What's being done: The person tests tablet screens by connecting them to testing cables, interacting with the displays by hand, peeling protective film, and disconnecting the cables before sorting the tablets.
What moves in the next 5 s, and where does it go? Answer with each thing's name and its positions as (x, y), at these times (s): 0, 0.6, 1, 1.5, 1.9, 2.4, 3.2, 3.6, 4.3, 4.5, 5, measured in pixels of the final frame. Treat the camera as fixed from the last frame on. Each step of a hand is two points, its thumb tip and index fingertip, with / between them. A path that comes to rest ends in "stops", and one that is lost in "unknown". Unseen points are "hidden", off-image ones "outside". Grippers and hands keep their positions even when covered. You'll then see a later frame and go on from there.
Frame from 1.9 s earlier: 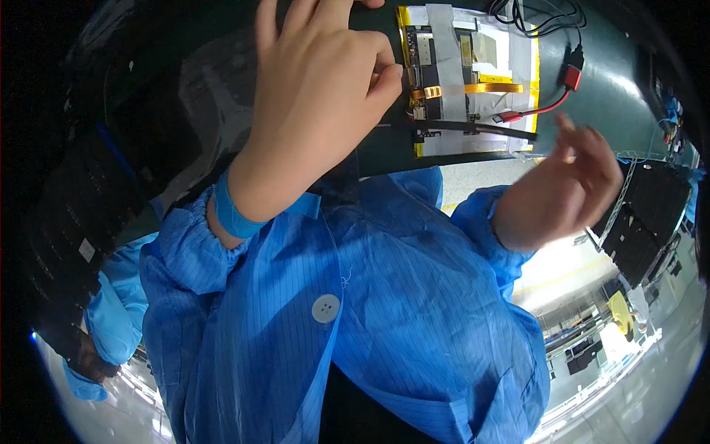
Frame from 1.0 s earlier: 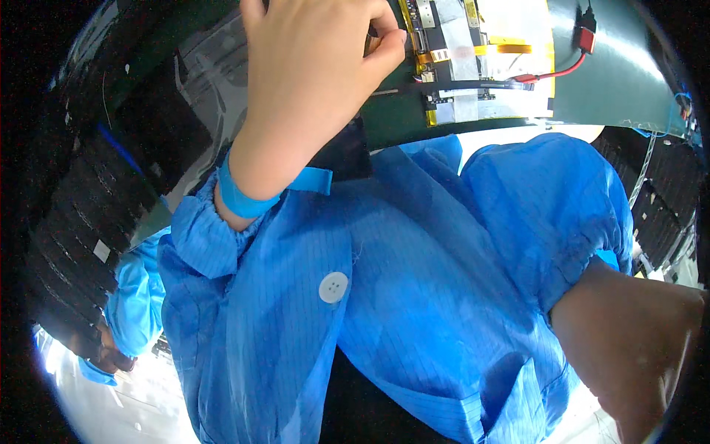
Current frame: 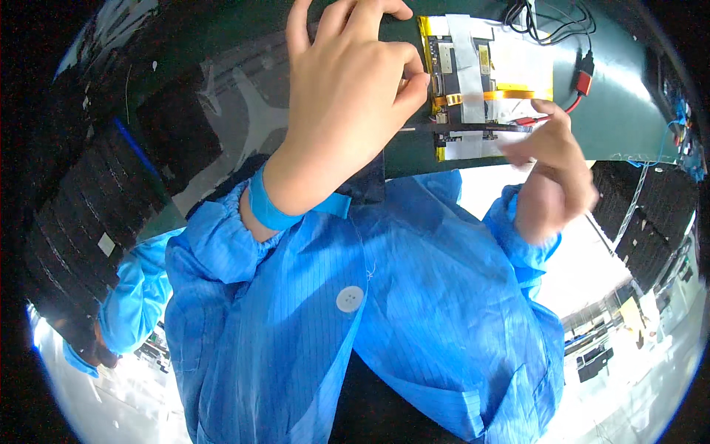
black ribbon cable: (466, 128) (466, 128) (480, 131) (468, 153) (470, 89) (424, 106) (425, 103) (428, 106) (420, 103) stops
left hand: (414, 77)/(400, 77) (408, 79)/(389, 75) (420, 128)/(425, 120) (427, 160)/(452, 121) (443, 82)/(459, 66) (408, 99)/(400, 90) (401, 99)/(397, 93) (416, 108)/(406, 99) (405, 107)/(400, 91) (405, 107)/(397, 94) (404, 105)/(391, 95)
right hand: (518, 185)/(508, 143) (433, 124)/(431, 94) (521, 140)/(524, 120) (499, 127)/(510, 125) (467, 55)/(485, 55) (451, 123)/(460, 107) (440, 126)/(439, 106) (442, 126)/(440, 108) (438, 110)/(455, 102) (447, 113)/(463, 105) (446, 121)/(453, 106)

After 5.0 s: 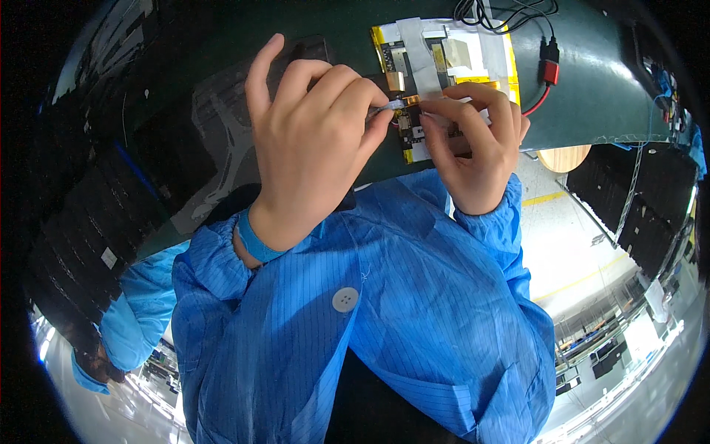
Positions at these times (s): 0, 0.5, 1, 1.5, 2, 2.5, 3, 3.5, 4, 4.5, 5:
black tablet: (244, 142) (244, 142) (244, 142) (244, 142) (277, 132) (283, 136) (267, 140) (267, 140) (258, 145) (253, 149) (242, 155)
clear protective film: (238, 142) (238, 142) (238, 142) (238, 142) (278, 132) (283, 135) (267, 140) stops
black ribbon cable: (388, 105) (387, 107) (383, 109) (365, 134) stops
left hand: (382, 110)/(368, 101) (380, 109)/(371, 102) (378, 108)/(372, 103) (355, 160)/(332, 120) (157, 159)/(145, 135) (153, 140)/(154, 119) (279, 209)/(261, 180) (160, 226)/(145, 202) (212, 219)/(163, 189) (233, 223)/(165, 190) (222, 213)/(159, 187)
right hand: (425, 122)/(429, 106) (421, 135)/(413, 107) (421, 142)/(412, 104) (472, 69)/(461, 42) (487, 62)/(475, 36) (503, 55)/(491, 36) (512, 124)/(506, 94) (391, 178)/(385, 158) (337, 175)/(325, 167) (332, 170)/(317, 162) (332, 169)/(318, 161)

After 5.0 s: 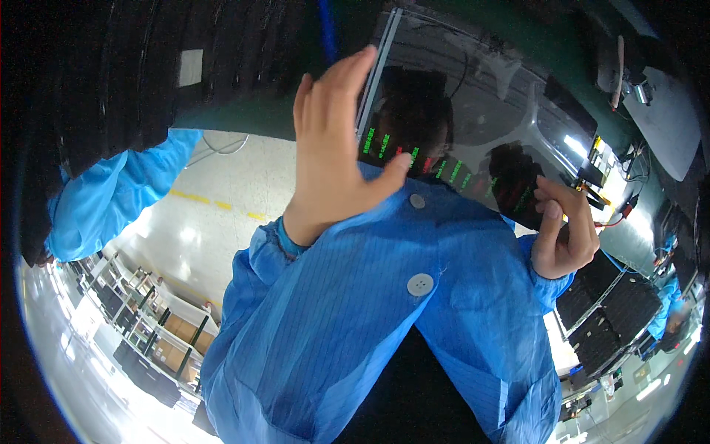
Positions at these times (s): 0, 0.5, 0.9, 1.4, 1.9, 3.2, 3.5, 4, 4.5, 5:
black tablet: (477, 120) (481, 118) (516, 109) (473, 122) (485, 118) (493, 126) (532, 128) (482, 120) (489, 113) (473, 113)
clear protective film: (477, 120) (469, 122) (459, 138) (398, 216) (367, 168) (445, 217) (473, 180) (519, 167) (553, 181) (534, 166)
left hand: (397, 145)/(375, 56) outside (412, 117)/(405, 125) (369, 23)/(373, 3) outside (373, 12)/(365, 13) (452, 202)/(455, 201) (389, 37)/(373, 4) (302, 40)/outside (358, 19)/(382, 2)
right hand: (549, 196)/(543, 183) (561, 206)/(563, 192) (568, 189)/(598, 168) (432, 256)/(446, 245) (397, 207)/(408, 194) (502, 279)/(506, 262) (521, 247)/(537, 223) (594, 182)/(589, 171) (604, 212)/(602, 206) (593, 167)/(591, 156)

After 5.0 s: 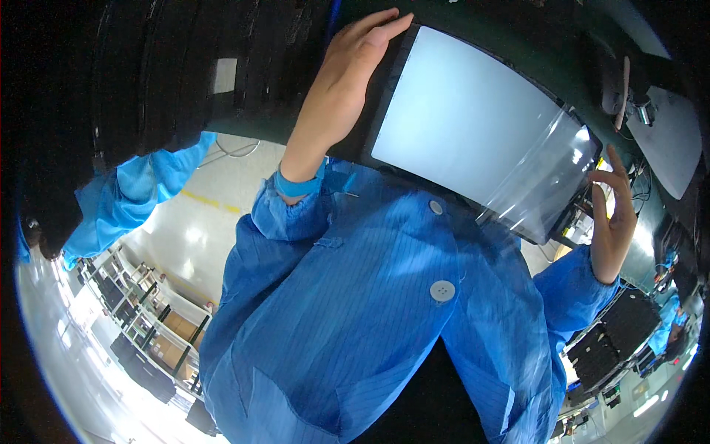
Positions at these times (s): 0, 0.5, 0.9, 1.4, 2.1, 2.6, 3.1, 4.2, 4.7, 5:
black tablet: (483, 133) (479, 157) (479, 157) (480, 143) (497, 146) stops
clear protective film: (538, 183) (509, 188) (501, 129) (655, 176) (564, 103) hidden hidden hidden hidden hidden
gray USB cable: hidden hidden hidden hidden hidden hidden hidden (587, 219) (592, 234) (589, 234)
left hand: (382, 41)/(403, 23) (446, 165)/(485, 100) (449, 107)/(468, 93) (390, 82)/(397, 51) (440, 119)/(451, 90) (477, 196)/(499, 187) (482, 77)/(502, 43) (530, 124)/(553, 72) (451, 182)/(496, 108) (454, 177)/(501, 107)
right hand: (595, 186)/(593, 176) (560, 146)/(563, 148) (553, 114)/(549, 90) (565, 190)/(555, 157) (599, 130)/(576, 103) (563, 288)/(546, 284) (539, 232)/(534, 216) (581, 213)/(572, 198) (584, 239)/(591, 217) (584, 244)/(585, 227)

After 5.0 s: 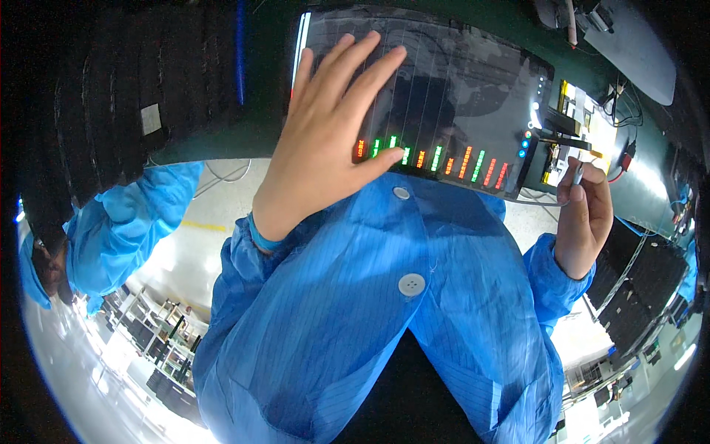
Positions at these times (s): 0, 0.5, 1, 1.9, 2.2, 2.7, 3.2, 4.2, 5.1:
black tablet: (427, 102) (427, 102) (404, 100) (389, 108) (396, 108) (438, 108) (419, 104) (422, 104) (404, 100)
gray USB cable: (578, 175) (542, 150) (533, 145) (522, 154) (520, 152) (528, 154) (521, 155) (516, 159) (529, 156)
left hand: (391, 146)/(405, 54) (494, 123)/(495, 32) (313, 18)/outside (286, 48)/(274, 14) (280, 55)/(281, 19) (462, 82)/(467, 3) (517, 134)/(553, 76) (505, 131)/(541, 80) (346, 25)/outside
right hand: (576, 189)/(572, 168) (543, 166)/(553, 161) (539, 160)/(549, 154) (536, 171)/(542, 162) (531, 168)/(538, 159) (532, 165)/(540, 155) (533, 170)/(537, 154) (529, 177)/(524, 149) (535, 172)/(549, 169)

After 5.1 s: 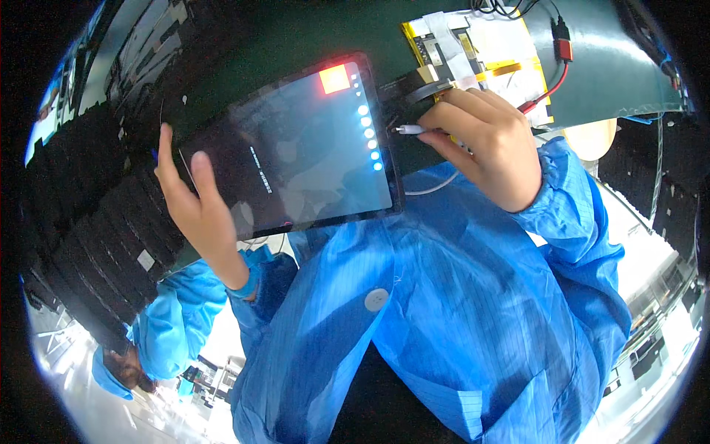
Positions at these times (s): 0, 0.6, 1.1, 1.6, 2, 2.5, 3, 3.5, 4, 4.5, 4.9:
gray USB cable: (410, 130) (408, 134) (407, 131) (400, 132) (410, 131) (409, 136) (419, 142) (532, 169) hidden hidden hidden
left hand: (196, 151)/(168, 128) (189, 178)/(176, 152) (196, 182)/(178, 151) (193, 180)/(169, 156) (380, 107)/(343, 38) (378, 108)/(351, 46) (382, 110)/(353, 49) (375, 196)/(333, 99) (400, 200)/(410, 159) (297, 234)/(292, 222) (311, 251)/(300, 211)
right hand: (430, 139)/(441, 127) (433, 140)/(428, 129) (420, 137)/(421, 125) (414, 138)/(415, 124) (422, 140)/(421, 124) (432, 142)/(423, 129) (438, 147)/(429, 133) (504, 170)/(514, 166) (586, 117)/(592, 113) (568, 51)/(569, 32) (556, 134)/(545, 113)

